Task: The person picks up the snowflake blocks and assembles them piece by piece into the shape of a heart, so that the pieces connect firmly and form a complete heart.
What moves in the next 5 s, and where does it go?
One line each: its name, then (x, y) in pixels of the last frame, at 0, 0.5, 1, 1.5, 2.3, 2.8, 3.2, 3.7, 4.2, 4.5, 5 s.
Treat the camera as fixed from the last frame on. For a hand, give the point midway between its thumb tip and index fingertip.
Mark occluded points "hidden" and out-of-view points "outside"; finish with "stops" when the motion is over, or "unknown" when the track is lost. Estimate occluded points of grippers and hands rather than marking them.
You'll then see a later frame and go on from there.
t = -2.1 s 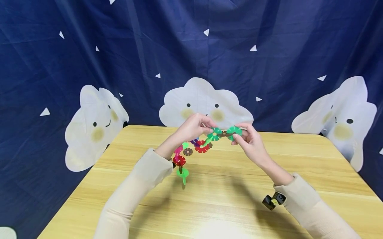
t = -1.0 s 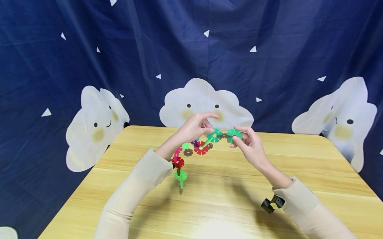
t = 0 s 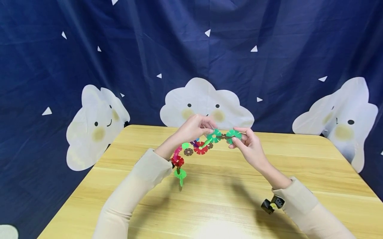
green and brown snowflake block pair: (232, 137) (234, 135) (235, 135) (236, 133) (237, 131) (236, 129) (236, 129) (231, 129) (235, 127) (236, 130) (238, 131)
left hand: (215, 130) (214, 130) (215, 129) (216, 128) (216, 128) (217, 128) (217, 127) (225, 118) (219, 127) stops
right hand: (233, 135) (235, 133) (236, 133) (237, 131) (237, 130) (237, 127) (237, 127) (232, 128) (237, 126) stops

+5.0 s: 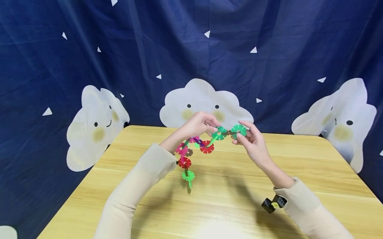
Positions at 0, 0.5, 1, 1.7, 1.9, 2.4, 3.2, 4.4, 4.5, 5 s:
multicolored snowflake block chain: (198, 143) (198, 142) (197, 142) (201, 148) (205, 152) (211, 155) (208, 157) (198, 147) (201, 148) (211, 152)
green and brown snowflake block pair: (237, 131) (238, 133) (237, 134) (239, 140) (239, 143) (241, 144) (240, 148) (245, 139) (242, 140) (241, 140)
left hand: (218, 130) (219, 130) (218, 130) (222, 136) (226, 140) (230, 146) (229, 149) (218, 134) (221, 133) (225, 132)
right hand: (238, 129) (238, 131) (237, 132) (230, 143) (227, 147) (230, 149) (231, 154) (234, 141) (231, 141) (229, 141)

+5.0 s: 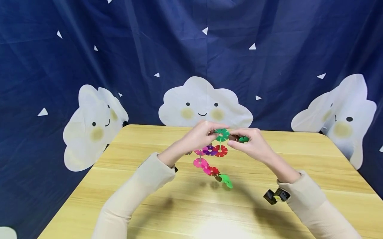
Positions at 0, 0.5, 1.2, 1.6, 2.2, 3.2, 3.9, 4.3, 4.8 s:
multicolored snowflake block chain: (209, 151) (208, 148) (208, 145) (209, 146) (213, 150) (210, 146) (207, 156) (203, 159) (201, 158)
green and brown snowflake block pair: (240, 139) (242, 140) (242, 141) (241, 138) (240, 137) (241, 128) (230, 136) (225, 137) (223, 137)
left hand: (224, 130) (224, 133) (223, 131) (223, 131) (226, 133) (219, 123) (223, 127) (225, 133) (224, 133)
right hand: (228, 140) (229, 141) (228, 138) (229, 136) (228, 135) (240, 130) (232, 135) (227, 132) (226, 133)

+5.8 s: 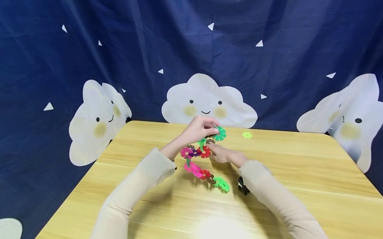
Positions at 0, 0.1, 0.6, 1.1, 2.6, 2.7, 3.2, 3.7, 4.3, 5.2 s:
multicolored snowflake block chain: (195, 153) (194, 154) (194, 154) (195, 155) (202, 160) (202, 160) (203, 161) (206, 162) (210, 165) (210, 158)
brown snowflake block: (210, 142) (210, 142) (217, 156) (228, 156) (234, 138) (234, 138) (235, 138) (233, 139) (234, 138) (234, 134)
right hand: (208, 150) (207, 150) (216, 156) (226, 158) (235, 141) (235, 141) (233, 139) (235, 140) (233, 137) (233, 132)

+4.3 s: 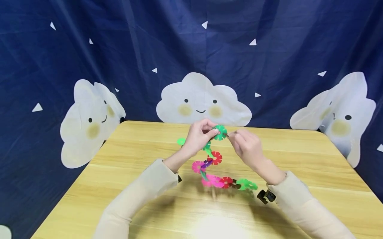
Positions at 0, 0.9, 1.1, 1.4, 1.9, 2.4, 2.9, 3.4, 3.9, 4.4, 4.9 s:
multicolored snowflake block chain: (206, 164) (206, 157) (206, 157) (207, 156) (206, 157) (206, 161) (206, 161) (202, 162) (198, 164) (187, 162) (175, 162)
green and brown snowflake block pair: (220, 133) (219, 129) (218, 130) (219, 130) (220, 130) (220, 131) (218, 130) (209, 131) (206, 132) (194, 130) (182, 131)
brown snowflake block: (229, 137) (229, 133) (229, 133) (229, 133) (230, 133) (230, 133) (228, 133) (219, 135) (215, 135) (204, 133) (191, 134)
left hand: (218, 130) (215, 127) (215, 127) (217, 128) (219, 128) (217, 128) (215, 126) (218, 132) (220, 137) (207, 135) (194, 137)
right hand: (228, 136) (228, 131) (228, 131) (228, 131) (229, 132) (229, 131) (228, 133) (221, 137) (218, 137) (224, 130) (213, 139)

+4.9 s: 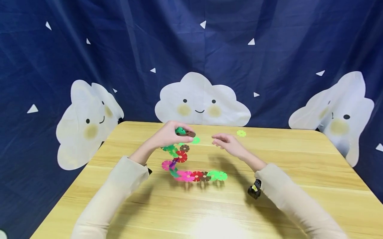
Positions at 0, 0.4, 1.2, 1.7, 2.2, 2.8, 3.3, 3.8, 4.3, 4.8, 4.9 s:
multicolored snowflake block chain: (174, 163) (168, 166) (167, 169) (169, 171) (171, 169) (179, 171) (188, 170) (191, 169) (192, 168) stops
green and brown snowflake block pair: (181, 131) (176, 134) (176, 139) (177, 141) (179, 140) (185, 141) (192, 140) stops
brown snowflake block: (190, 134) (185, 138) (186, 142) (187, 144) (188, 143) (196, 143) (202, 140) (204, 138) stops
brown snowflake block: (185, 148) (185, 148) (198, 163) (201, 164) (199, 153) (209, 142) (212, 141) (212, 139) stops
left hand: (193, 137) (188, 141) (188, 146) (189, 148) (190, 147) (198, 146) (206, 145) (209, 143) (207, 140) (205, 134) (204, 131)
right hand: (212, 139) (192, 151) (198, 163) (202, 166) (203, 155) (209, 141) (211, 141) (213, 139) (214, 134) stops

